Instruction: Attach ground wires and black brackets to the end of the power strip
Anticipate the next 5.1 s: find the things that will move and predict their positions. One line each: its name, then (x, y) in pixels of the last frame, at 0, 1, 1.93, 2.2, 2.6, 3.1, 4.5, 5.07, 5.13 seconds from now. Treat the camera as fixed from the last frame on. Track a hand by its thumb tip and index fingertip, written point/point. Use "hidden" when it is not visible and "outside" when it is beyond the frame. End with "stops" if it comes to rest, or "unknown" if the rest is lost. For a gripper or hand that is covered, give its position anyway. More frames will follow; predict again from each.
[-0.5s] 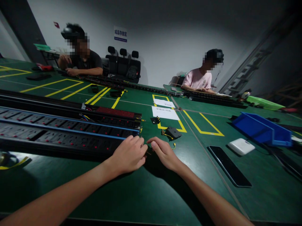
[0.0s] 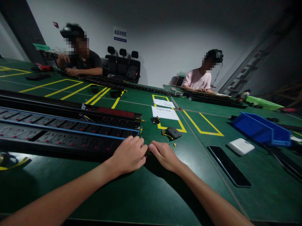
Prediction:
right hand: (149, 145)/(152, 154) (147, 148)/(153, 159) (147, 148)/(152, 158) (146, 148)/(152, 159) (146, 149)/(152, 159) (146, 147)/(151, 158) (168, 185)/(174, 196) (196, 182)/(205, 194) (196, 181)/(205, 193)

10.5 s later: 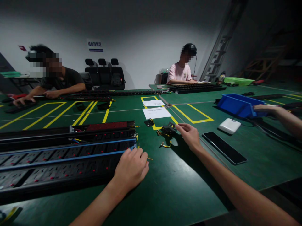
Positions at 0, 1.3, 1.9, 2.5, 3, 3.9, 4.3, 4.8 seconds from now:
black bracket with terminals: (172, 127) (176, 130) (177, 132) (180, 130) stops
flat black square bracket: (171, 131) (173, 133) (174, 134) (175, 133) stops
right hand: (175, 125)/(177, 125) (175, 133)/(172, 128) (171, 133)/(174, 130) (177, 133)/(176, 129) (179, 133)/(176, 128) (183, 129)/(178, 128) stops

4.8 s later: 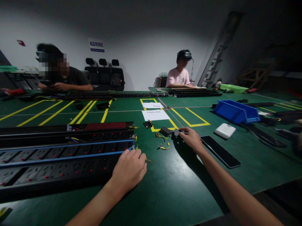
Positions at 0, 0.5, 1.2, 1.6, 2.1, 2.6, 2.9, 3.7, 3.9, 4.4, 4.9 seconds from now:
right hand: (180, 132)/(179, 130) (176, 136)/(174, 130) (176, 136)/(174, 132) (176, 137)/(174, 133) (176, 136)/(175, 132) (175, 136)/(173, 133) (176, 137)/(174, 133) (175, 138)/(174, 134) (175, 138)/(174, 134) (183, 128)/(179, 128) (169, 140)/(163, 138)

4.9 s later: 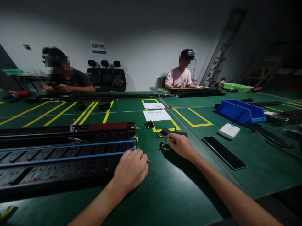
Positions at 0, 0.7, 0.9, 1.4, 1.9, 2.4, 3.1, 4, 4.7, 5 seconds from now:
black bracket with terminals: (182, 134) (182, 134) (182, 134) (181, 130) (180, 126) (156, 157) (151, 162) stops
left hand: (146, 163)/(144, 164) (145, 163)/(144, 163) (145, 163)/(144, 164) (145, 163)/(143, 163) (146, 163)/(144, 164) (147, 165)/(145, 165) (154, 170)/(145, 163) (146, 166)/(144, 165) (150, 168)/(146, 165) (150, 167)/(146, 164)
right hand: (171, 141)/(165, 138) (186, 129)/(181, 125) (185, 130)/(181, 125) unknown

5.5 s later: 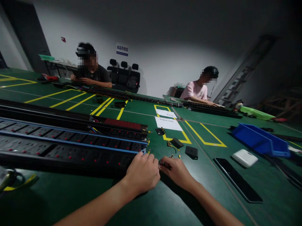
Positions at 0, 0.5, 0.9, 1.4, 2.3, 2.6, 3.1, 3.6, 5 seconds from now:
yellow-green ground wire: (176, 156) (176, 156) (176, 156) (176, 156) (176, 157) (175, 158) (180, 153) (177, 152) (183, 146)
left hand: (158, 169)/(155, 168) (156, 167)/(154, 168) (156, 166)/(154, 168) (160, 168)/(154, 168) (145, 136)/(143, 147) (148, 138)/(144, 150) stops
right hand: (160, 166)/(161, 169) (188, 143)/(184, 146) (186, 143)/(182, 145) (180, 146)/(178, 144) (177, 147)/(177, 152) (179, 147)/(178, 154) (179, 146)/(179, 148) (179, 151)/(180, 150) (184, 148)/(186, 149)

